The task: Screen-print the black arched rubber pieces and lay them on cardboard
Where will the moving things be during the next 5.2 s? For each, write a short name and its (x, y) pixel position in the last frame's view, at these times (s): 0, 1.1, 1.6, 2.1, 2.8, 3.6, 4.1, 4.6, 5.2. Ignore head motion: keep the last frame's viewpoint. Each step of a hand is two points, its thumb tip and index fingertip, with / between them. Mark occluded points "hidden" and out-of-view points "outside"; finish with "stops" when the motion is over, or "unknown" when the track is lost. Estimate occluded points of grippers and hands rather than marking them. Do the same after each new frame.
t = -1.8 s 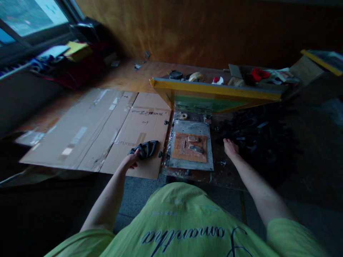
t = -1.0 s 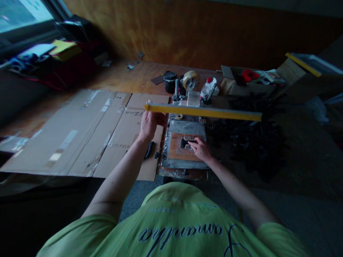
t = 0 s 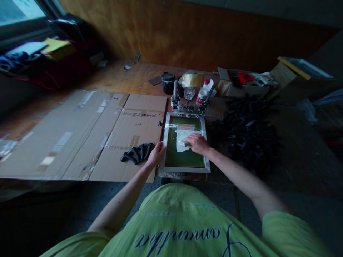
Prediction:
yellow-edged screen printing frame: (185, 143) (197, 103) stops
small ink squeegee: (187, 142) hidden hidden hidden hidden (192, 98) stops
nested bunch of black rubber pieces: (138, 153) (138, 153) (138, 153) (138, 153) (128, 148) (114, 94) (122, 94) (126, 98) (126, 98)
black arched rubber piece: hidden (184, 142) (120, 164) (125, 158) hidden hidden hidden hidden hidden
black arched rubber piece: hidden hidden hidden (197, 140) (184, 144) (188, 147) (188, 147) (185, 145) (187, 144)
left hand: (166, 147)/(165, 143) (179, 140)/(181, 145) (129, 159)/(132, 162) (132, 157)/(130, 162) (147, 154)/(140, 152) (133, 106)/(130, 104) (134, 103)/(131, 98) (133, 106)/(132, 101) (163, 132)/(161, 130)
right hand: (189, 146)/(186, 147) (186, 145)/(188, 147) (217, 142)/(211, 143) (202, 141)/(197, 136) (189, 144)/(183, 143) (190, 147)/(188, 146) (190, 147)/(187, 146) (189, 146)/(185, 143) (213, 140)/(207, 138)

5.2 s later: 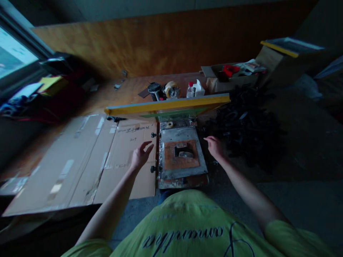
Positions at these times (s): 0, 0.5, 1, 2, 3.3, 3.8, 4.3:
yellow-edged screen printing frame: (171, 111) (174, 116) (179, 149) (181, 148) (180, 104) (180, 107) (182, 148)
small ink squeegee: (173, 106) (173, 106) (175, 136) (174, 131) hidden hidden (173, 136)
black arched rubber piece: (182, 151) (180, 149) hidden hidden hidden (133, 168) (133, 168)
black arched rubber piece: hidden hidden hidden hidden (202, 140) (180, 150) hidden
left hand: (152, 144)/(152, 142) (127, 121)/(141, 122) (161, 158)/(158, 152) (155, 155)/(156, 150) unknown
right hand: (207, 141)/(201, 140) (179, 162)/(176, 155) (179, 137)/(178, 129) (180, 130)/(178, 120) (202, 143)/(200, 140) (174, 162)/(176, 152) (177, 137)/(175, 127)

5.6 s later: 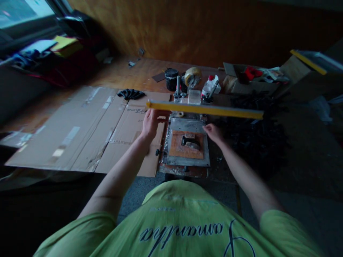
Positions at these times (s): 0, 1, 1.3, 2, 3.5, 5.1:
yellow-edged screen printing frame: (198, 110) (203, 94) (203, 94) (189, 138) (197, 113) (199, 94)
black arched rubber piece: (188, 141) (153, 145) (135, 147) stops
black arched rubber piece: hidden (228, 133) (194, 142) hidden (129, 149) (129, 149)
right hand: (198, 131)/(202, 133) (229, 134)/(229, 132) (197, 142)/(197, 140) (210, 123)/(209, 118) unknown

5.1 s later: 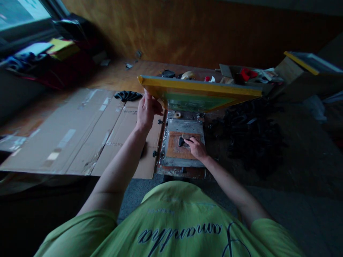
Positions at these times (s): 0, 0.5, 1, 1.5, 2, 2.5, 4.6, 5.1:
yellow-edged screen printing frame: (195, 95) (188, 136) (189, 133) (184, 139) (184, 140) (191, 122) (185, 139) (183, 139)
small ink squeegee: (185, 111) (185, 111) (185, 111) (180, 136) (182, 145) (187, 103) (187, 103) (183, 145)
black arched rubber piece: (183, 142) hidden hidden hidden hidden (122, 154) stops
left hand: (146, 89)/(159, 93) (153, 130)/(162, 136) (153, 126)/(161, 129) (165, 147)/(163, 142) (165, 146)/(163, 142) (147, 114)/(159, 116) (162, 139)/(162, 135) (165, 145)/(164, 141)

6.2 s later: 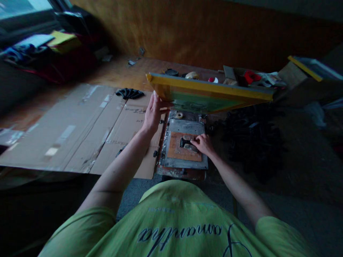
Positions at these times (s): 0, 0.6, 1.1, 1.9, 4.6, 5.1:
yellow-edged screen printing frame: (203, 95) (204, 97) (204, 97) (204, 97) (187, 141) (188, 141)
small ink squeegee: hidden hidden hidden hidden (191, 146) (188, 128)
black arched rubber piece: (185, 143) (135, 142) (118, 157) hidden hidden hidden
nested bunch of black rubber pieces: hidden (132, 149) (132, 149) (129, 145) (126, 104) (126, 104)
black arched rubber piece: hidden (210, 128) (213, 129) (181, 140) hidden hidden
left hand: (155, 94)/(163, 94) (142, 141)/(146, 144) (124, 153)/(129, 162) (143, 150)/(136, 147) (167, 142)/(165, 136) (167, 141)/(164, 135)
right hand: (193, 140)/(198, 140) (214, 128)/(210, 126) (218, 132)/(214, 128) (187, 142)/(182, 141) (189, 147)/(188, 149) (186, 133)/(185, 125)

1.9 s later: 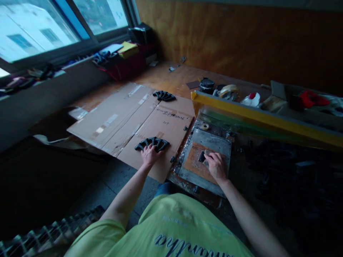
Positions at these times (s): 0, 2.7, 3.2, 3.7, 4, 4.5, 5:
yellow-edged screen printing frame: (249, 121) (208, 158) (210, 160) (244, 118) (238, 119) stops
small ink squeegee: hidden (213, 168) (215, 148) hidden hidden hidden hidden
nested bunch of black rubber pieces: (152, 144) (159, 107) stops
black arched rubber piece: (204, 156) hidden hidden (209, 161) (197, 160) (181, 155) (168, 151)
black arched rubber piece: hidden hidden hidden hidden hidden (300, 165) (220, 161)
left hand: (162, 151)/(157, 147) (187, 152)/(185, 145) (188, 152)/(186, 144) (191, 109)/(196, 112) (198, 160)/(197, 168) unknown
right hand: (208, 159)/(203, 156) (210, 166)/(208, 167) (210, 150)/(211, 141) (214, 159)/(218, 161) (198, 166)/(197, 166) (284, 169)/(275, 166) (227, 161)/(226, 155)

